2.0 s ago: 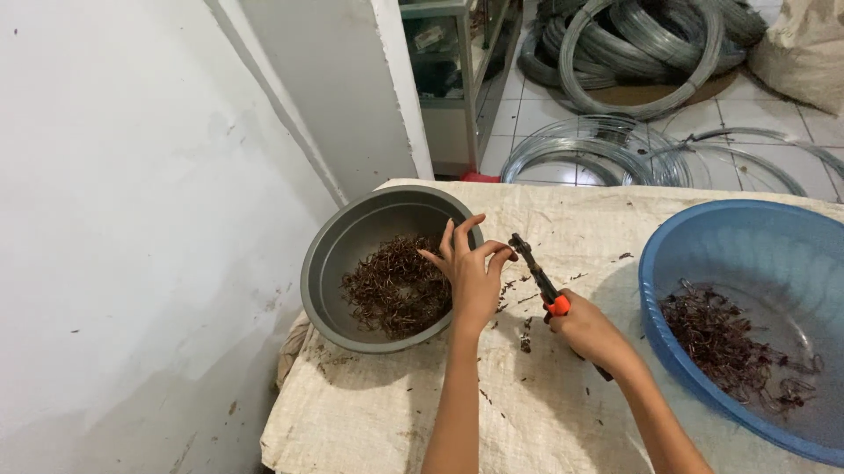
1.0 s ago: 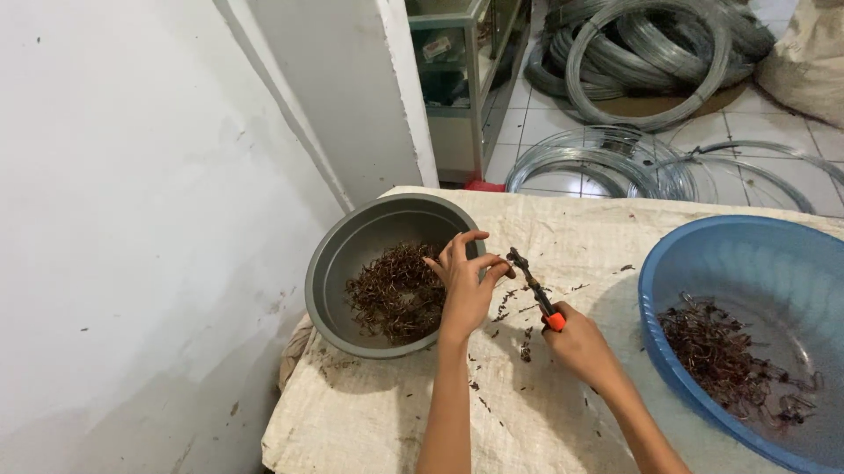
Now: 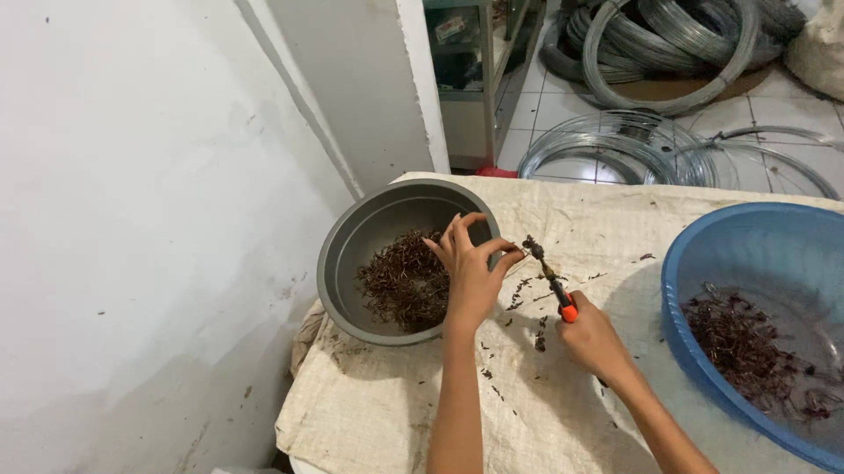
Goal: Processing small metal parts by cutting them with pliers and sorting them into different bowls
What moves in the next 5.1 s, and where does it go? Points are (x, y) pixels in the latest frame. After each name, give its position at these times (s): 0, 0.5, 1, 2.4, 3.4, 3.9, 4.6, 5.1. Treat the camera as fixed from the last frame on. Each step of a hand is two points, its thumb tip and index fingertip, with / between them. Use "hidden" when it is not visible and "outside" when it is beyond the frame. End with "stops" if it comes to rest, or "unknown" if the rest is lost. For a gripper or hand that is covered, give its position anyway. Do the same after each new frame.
black and orange cutting pliers: (559, 291) (569, 297) (573, 299) (550, 312) stops
small bent copper wire piece: (524, 250) (535, 251) (539, 251) (588, 268) hidden hidden hidden hidden
left hand: (526, 247)/(516, 255) (535, 248)/(526, 254) (538, 246)/(527, 250) (586, 272)/(577, 272) (485, 270)/(465, 241) (391, 281)/(382, 268) (401, 278)/(396, 267) (415, 270)/(397, 258)
right hand: (561, 328)/(563, 316) (570, 332)/(571, 333) (567, 326)/(573, 337) (581, 278)/(591, 272) (535, 288)/(540, 265) (443, 284)/(436, 275) (414, 267)/(403, 255) (426, 257)/(420, 245)

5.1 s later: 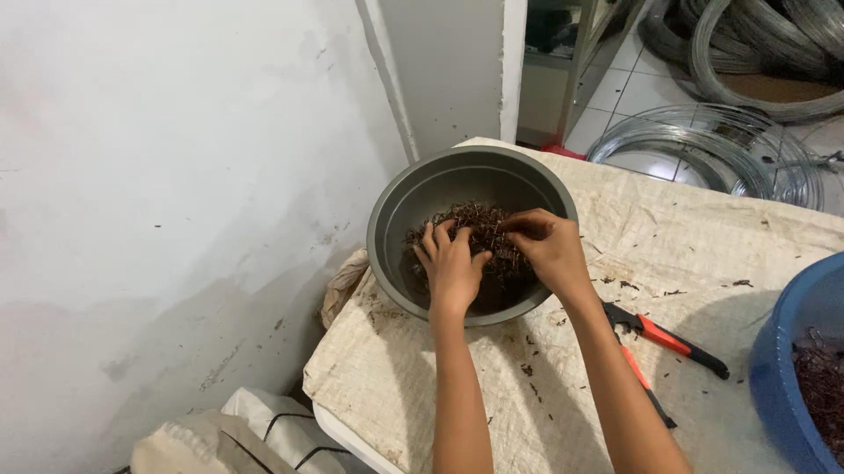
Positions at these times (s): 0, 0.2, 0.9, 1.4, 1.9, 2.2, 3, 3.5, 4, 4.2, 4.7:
looped copper wire piece: hidden hidden hidden hidden hidden hidden hidden hidden (477, 243) (481, 246) (583, 237)
left hand: (490, 252)/(471, 235) (487, 239)/(474, 229) (464, 222)/(466, 219) (454, 231)/(451, 230) (452, 234)/(450, 234) (449, 233)/(448, 232) (449, 232)/(447, 230) (451, 230)/(450, 229) (445, 227)/(446, 228) (442, 229)/(441, 229) (534, 228)/(526, 228)
right hand: (509, 241)/(504, 227) (512, 242)/(507, 231) (504, 249)/(497, 240) (511, 268)/(497, 258) (512, 286)/(485, 272) (504, 285)/(489, 274) (501, 280)/(484, 275) (507, 279)/(503, 281) (482, 259)/(476, 242) (487, 254)/(483, 244) (580, 243)/(592, 227)

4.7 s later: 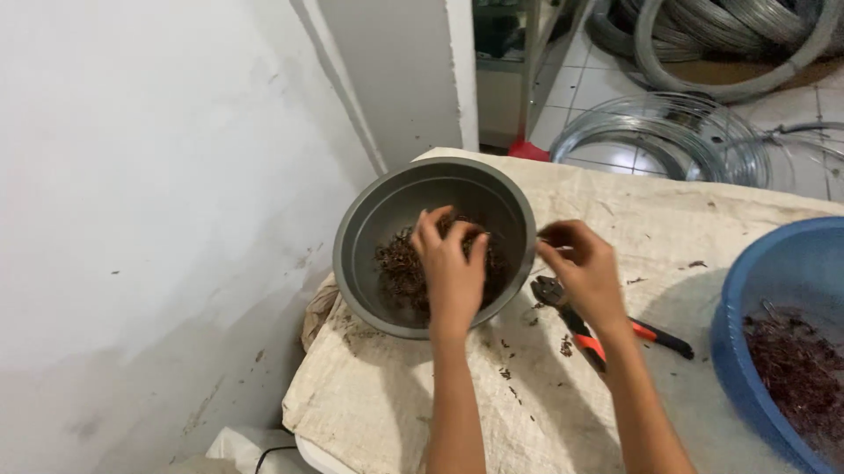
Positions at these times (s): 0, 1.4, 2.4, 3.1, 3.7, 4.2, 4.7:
black and orange cutting pliers: (584, 323) (584, 323) (604, 331) (589, 318) (594, 343) stops
looped copper wire piece: (535, 241) (587, 257) (569, 260) (573, 271) (569, 268) (558, 261) (560, 262)
left hand: (484, 237)/(478, 237) (591, 256)/(577, 258) (562, 256)/(548, 258) (572, 264)/(559, 269) (565, 263)/(552, 268) (553, 261)/(539, 267) (555, 262)/(538, 265)
right hand: (533, 247)/(543, 230) (586, 284)/(600, 272) (582, 340)/(635, 297) (609, 335)/(613, 338) (600, 355)/(615, 354) (599, 353)/(625, 353) (596, 360)/(605, 364)

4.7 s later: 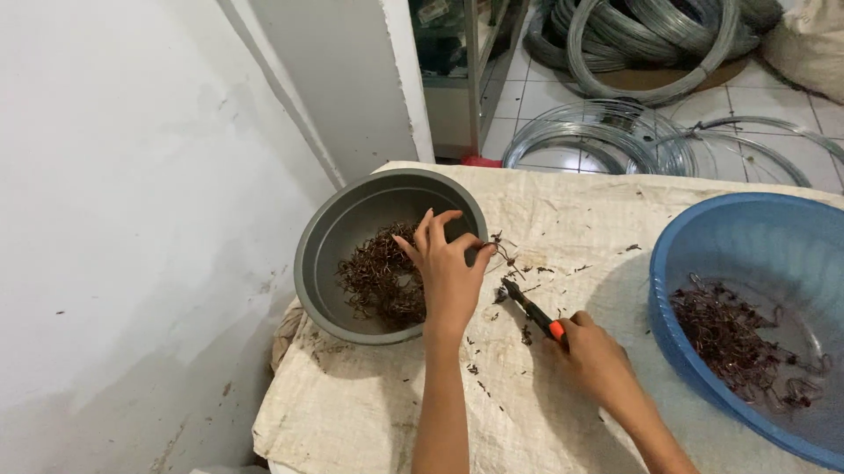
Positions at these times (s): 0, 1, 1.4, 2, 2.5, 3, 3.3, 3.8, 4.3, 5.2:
black and orange cutting pliers: (546, 321) (566, 284) (551, 289) (568, 275) (557, 279) (562, 279) (541, 287) (553, 279) (552, 289) (531, 297)
looped copper wire piece: (502, 250) (519, 239) (502, 235) (498, 240) (506, 239) (510, 233) (493, 243) (501, 242) (496, 250) (477, 251)
left hand: (498, 251)/(484, 255) (507, 223)/(496, 236) (493, 220)/(482, 232) (484, 220)/(474, 234) (495, 227)/(478, 234) (505, 228)/(484, 240) (488, 235)/(473, 246) (495, 236)/(480, 249) (490, 243)/(476, 250) (471, 236)/(458, 245)
right hand: (550, 340)/(559, 344) (560, 312)/(559, 290) (553, 324)/(545, 282) (570, 308)/(566, 302) (557, 311)/(559, 313) (562, 313)/(556, 307) (544, 315)/(543, 304) (568, 317)/(554, 308) (559, 313)/(560, 324) (538, 322)/(529, 308)

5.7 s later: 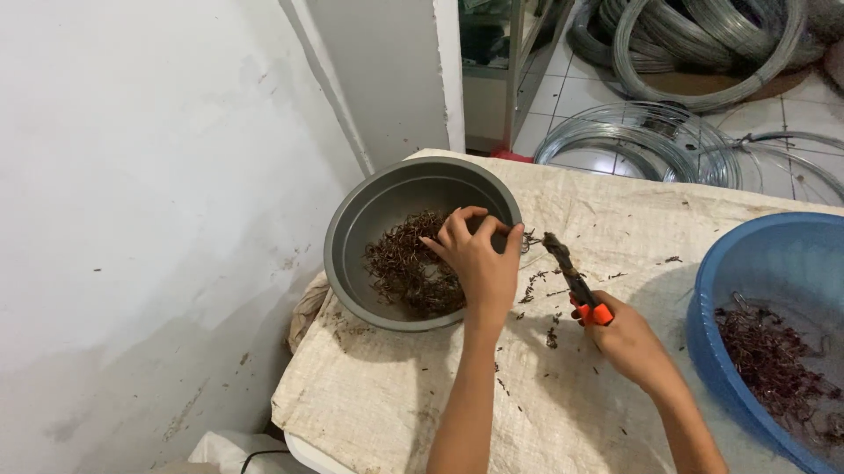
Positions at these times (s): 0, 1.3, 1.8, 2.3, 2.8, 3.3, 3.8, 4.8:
black and orange cutting pliers: (580, 291) (610, 288) (620, 286) (627, 284) (631, 279) (646, 275) (629, 274) (632, 274)
looped copper wire piece: (530, 241) (574, 278) (596, 281) (608, 285) (607, 271) (602, 275) (604, 274) (595, 281)
left hand: (524, 227)/(509, 243) (577, 259)/(563, 256) (599, 279)/(582, 277) (613, 290)/(601, 281) (604, 270)/(593, 267) (614, 272)/(601, 270) (620, 275)/(604, 263) (601, 283)/(589, 283)
right hand: (594, 325)/(576, 322) (597, 315)/(597, 311) (595, 315)/(604, 314) (614, 306)/(618, 326) (621, 277)/(616, 293) (625, 296)/(614, 285) (598, 298)/(599, 294) (600, 301)/(600, 297)

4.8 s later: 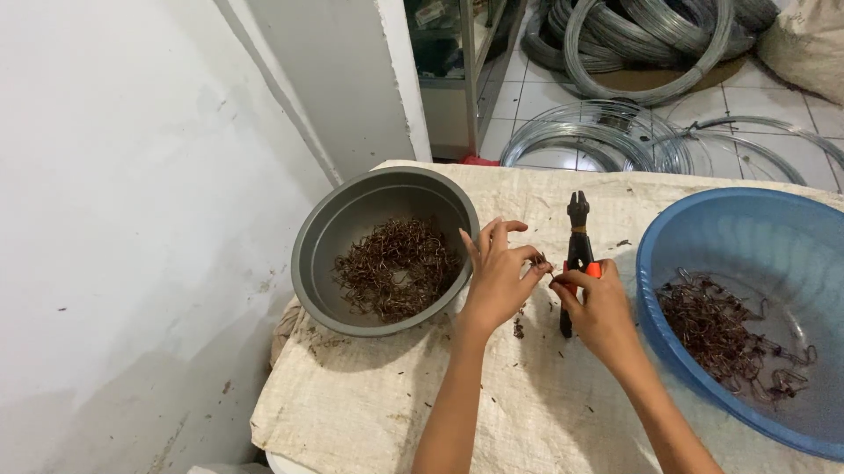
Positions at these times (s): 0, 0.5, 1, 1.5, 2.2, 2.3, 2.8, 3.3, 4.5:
black and orange cutting pliers: (580, 257) (559, 256) (557, 264) (548, 273) (538, 282) (536, 281) (542, 276) (539, 281) (537, 283)
looped copper wire piece: (546, 267) (531, 254) (516, 251) (507, 240) (501, 244) (499, 243) (515, 238) (505, 247) (500, 251)
left hand: (549, 268)/(539, 269) (535, 249)/(522, 251) (523, 242)/(514, 241) (508, 227)/(499, 226) (506, 226)/(498, 230) (502, 225)/(495, 230) (504, 235)/(491, 229) (502, 231)/(491, 228) (490, 242)/(484, 244)
right hand: (555, 286)/(555, 282) (544, 289)/(562, 273) (552, 296)/(565, 276) (552, 311)/(552, 295) (545, 315)/(543, 295) (539, 317)/(541, 299) (545, 310)/(542, 299) (543, 313)/(540, 299) (542, 320)/(536, 301)

